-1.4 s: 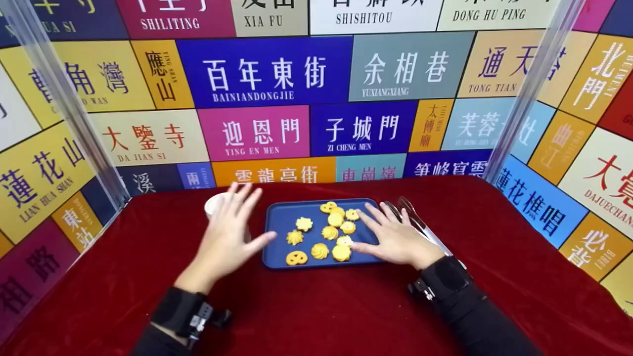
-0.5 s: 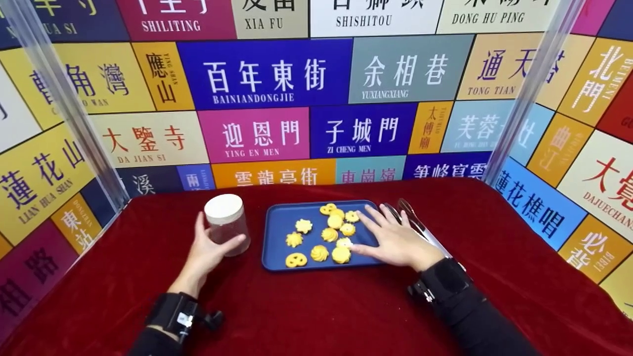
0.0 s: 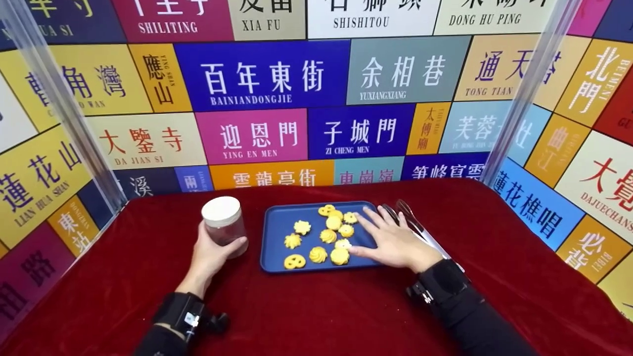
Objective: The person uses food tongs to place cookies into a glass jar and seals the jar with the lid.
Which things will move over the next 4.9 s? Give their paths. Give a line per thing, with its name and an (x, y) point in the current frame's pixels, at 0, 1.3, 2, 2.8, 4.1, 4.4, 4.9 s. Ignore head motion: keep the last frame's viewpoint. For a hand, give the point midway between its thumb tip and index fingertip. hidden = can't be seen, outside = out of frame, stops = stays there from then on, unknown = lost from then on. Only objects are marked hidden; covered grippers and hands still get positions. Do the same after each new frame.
clear glass jar: (226, 230) (239, 224) (315, 267) (326, 287) stops
round white jar lid: (221, 210) (233, 199) (314, 237) (326, 259) stops
left hand: (234, 223) (252, 213) (328, 251) (339, 269) stops

